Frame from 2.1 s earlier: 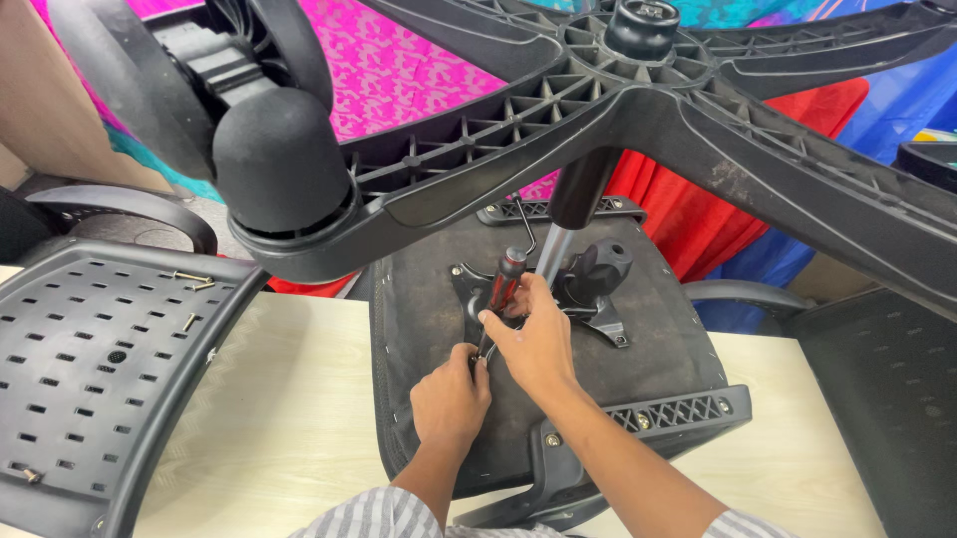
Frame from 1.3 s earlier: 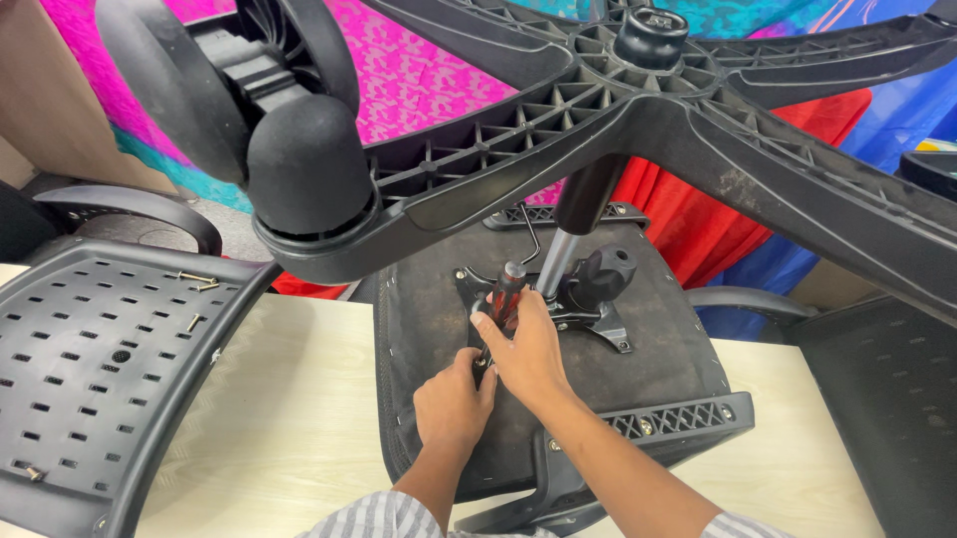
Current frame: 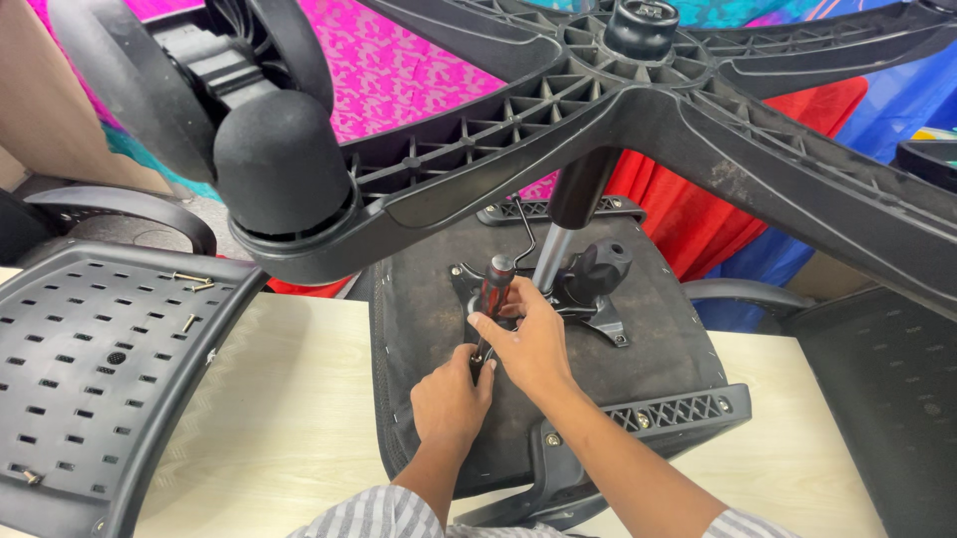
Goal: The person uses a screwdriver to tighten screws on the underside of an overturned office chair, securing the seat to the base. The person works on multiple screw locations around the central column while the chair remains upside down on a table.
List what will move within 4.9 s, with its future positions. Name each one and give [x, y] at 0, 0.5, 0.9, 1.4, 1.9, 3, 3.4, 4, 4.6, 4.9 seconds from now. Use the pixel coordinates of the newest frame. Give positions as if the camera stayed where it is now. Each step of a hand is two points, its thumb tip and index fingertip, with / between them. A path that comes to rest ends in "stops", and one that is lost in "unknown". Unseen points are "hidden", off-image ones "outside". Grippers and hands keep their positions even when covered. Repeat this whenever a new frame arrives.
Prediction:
red and black screwdriver: [492, 299] [505, 292] [506, 297] [485, 302] [493, 291] [496, 286] [493, 291] [484, 296] [509, 288] [481, 298]
right hand: [473, 322]/[491, 293] [492, 318]/[502, 286] [480, 320]/[499, 294] [476, 324]/[491, 293] [482, 315]/[488, 290] [492, 310]/[490, 298] [474, 316]/[493, 303] [477, 322]/[478, 302] [489, 312]/[492, 298] [469, 325]/[479, 301]

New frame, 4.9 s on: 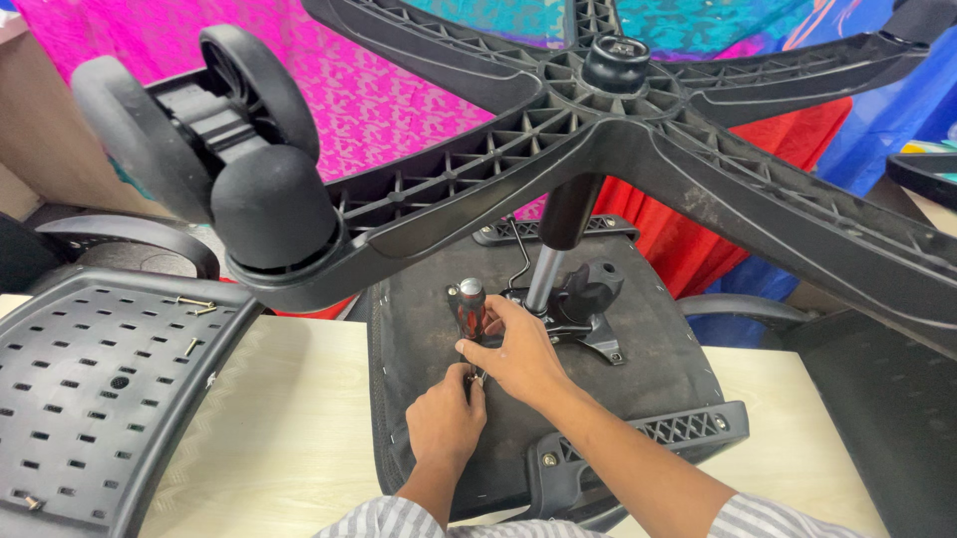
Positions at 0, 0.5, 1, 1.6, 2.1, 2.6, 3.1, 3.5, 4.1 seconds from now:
red and black screwdriver: [473, 321] [473, 310] [476, 320] [475, 327] [472, 328] [490, 319] [495, 317] [495, 321] [471, 331]
right hand: [460, 348]/[471, 324] [470, 342]/[472, 294] [463, 341]/[477, 321] [466, 350]/[479, 331] [468, 351]/[479, 315] [470, 337]/[488, 318] [482, 337]/[500, 304] [478, 345]/[493, 317] [471, 357]/[480, 314]

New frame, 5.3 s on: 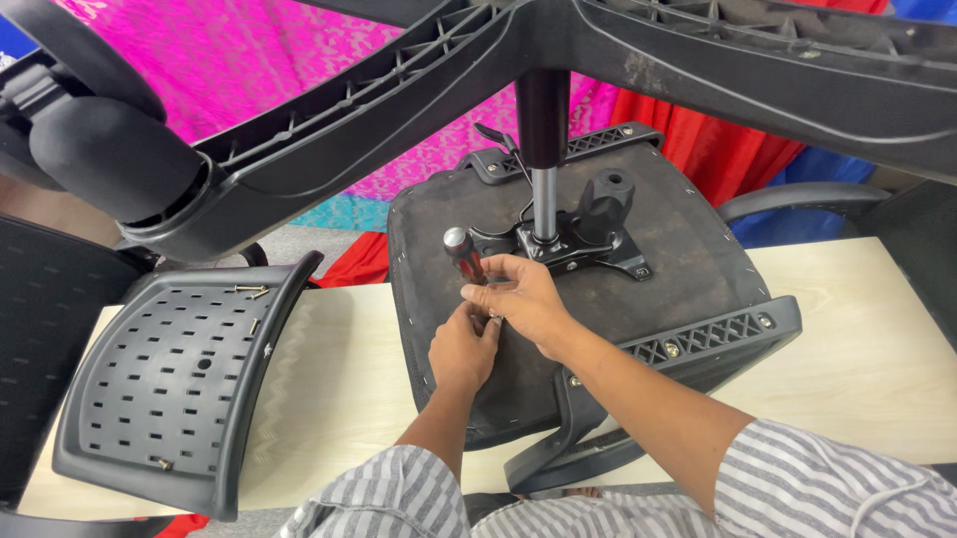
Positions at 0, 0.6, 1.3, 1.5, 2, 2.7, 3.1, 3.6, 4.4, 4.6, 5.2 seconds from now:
red and black screwdriver: [471, 271] [484, 250] [481, 249] [471, 255] [460, 266] [484, 255] [488, 255] [492, 257] [478, 259] [479, 257] [485, 251]
right hand: [469, 292]/[472, 273] [479, 274]/[484, 261] [474, 277]/[484, 257] [468, 283]/[476, 253] [471, 293]/[466, 235] [471, 280]/[483, 253] [484, 276]/[483, 242] [473, 279]/[484, 248] [474, 286]/[480, 235] [479, 286]/[484, 236] [472, 277]/[479, 255]

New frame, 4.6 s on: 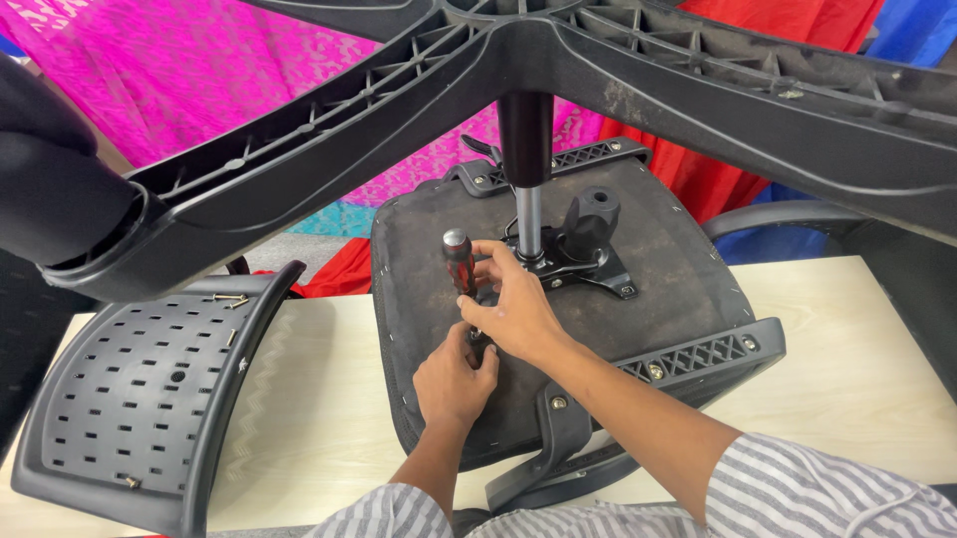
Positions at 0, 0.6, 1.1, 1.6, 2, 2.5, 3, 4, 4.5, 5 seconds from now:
red and black screwdriver: [464, 275] [470, 269] [471, 262] [467, 267] [454, 273] [455, 268] [471, 267] [428, 308] [358, 382] [246, 405]
left hand: [492, 352]/[473, 328] [479, 338]/[471, 331] [485, 336]/[467, 335] [477, 338]/[472, 329] [481, 334]/[466, 336] [478, 330]/[465, 335] [479, 329]/[467, 345] [494, 352]/[474, 367] [473, 368]/[443, 342] [384, 368]/[372, 352]
right hand: [464, 306]/[469, 254] [456, 296]/[464, 273] [467, 295]/[470, 266] [457, 294]/[468, 273] [457, 295]/[453, 283] [452, 299]/[463, 277] [456, 297]/[462, 275] [434, 337]/[431, 313] [389, 399]/[385, 371] [283, 417]/[280, 390]

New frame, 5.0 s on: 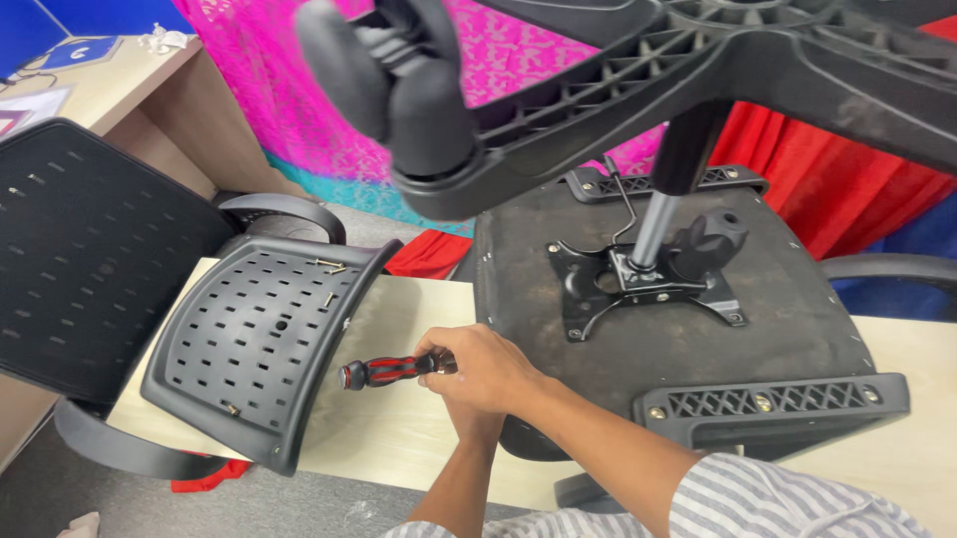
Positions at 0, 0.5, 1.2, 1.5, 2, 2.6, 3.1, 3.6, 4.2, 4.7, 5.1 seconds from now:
red and black screwdriver: [395, 369] [215, 387] [201, 402] [239, 380] [325, 318] [596, 250] [635, 242] [611, 222] [617, 233] [623, 239] [633, 229]
black five-leg chair base with casters: [740, 9] [740, 9] [740, 9] [740, 9] [740, 9] [740, 9] outside outside outside outside outside
left hand: [495, 360]/[483, 343] [339, 350]/[335, 341] [275, 358]/[274, 355] [278, 376]/[245, 371] [329, 319]/[300, 286] [593, 240]/[539, 183] [624, 138]/[578, 70] [560, 133]/[562, 91] [530, 84]/[539, 101] [532, 67]/[532, 51] [603, 208]/[577, 192]
right hand: [427, 386]/[422, 361] [244, 390]/[241, 369] [231, 392]/[187, 391] [223, 394]/[219, 379] [303, 332]/[311, 312] [552, 256]/[578, 257] [599, 247]/[623, 254] [595, 241]/[618, 230] [617, 235]/[628, 215] [623, 240]/[631, 226] [627, 231]/[640, 221]

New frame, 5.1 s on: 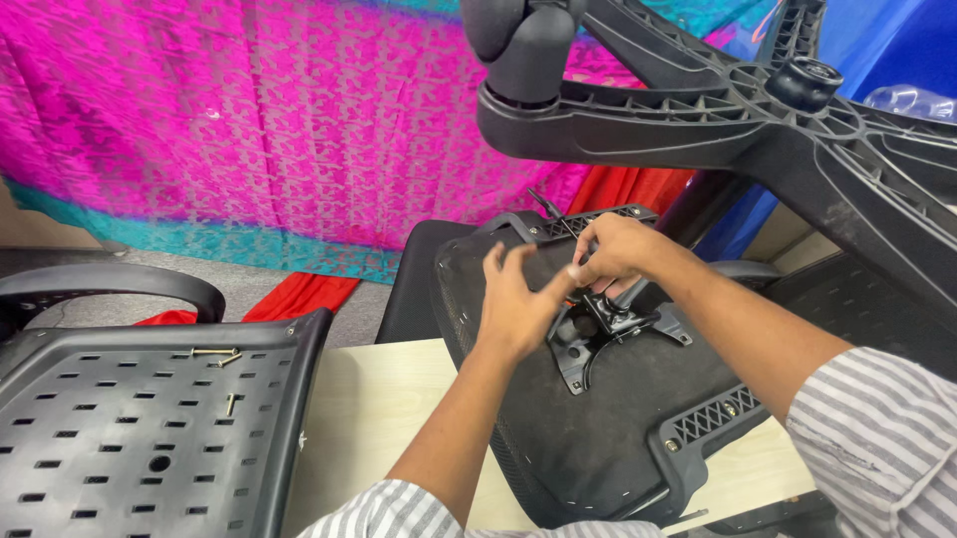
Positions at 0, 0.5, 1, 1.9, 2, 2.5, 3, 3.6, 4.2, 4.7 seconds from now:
red and black screwdriver: [577, 276] [570, 249] [566, 250] [559, 251] [555, 251] [547, 249] [542, 245] [534, 259] [535, 251] [535, 244]
left hand: [578, 270]/[530, 247] [591, 465]/[572, 364] [591, 468]/[573, 365] [587, 465]/[570, 362] [587, 464]/[569, 364] [585, 463]/[567, 362] [589, 462]/[569, 361] [552, 361]/[535, 330] [533, 282]/[532, 276] [527, 286]/[528, 280]
right hand: [574, 280]/[581, 268] [572, 253]/[576, 232] [570, 255]/[568, 230] [565, 259]/[560, 238] [564, 259]/[555, 242] [559, 253]/[545, 242] [551, 255]/[524, 239] [539, 221]/[543, 210] [540, 239]/[549, 200] [519, 252]/[543, 234]

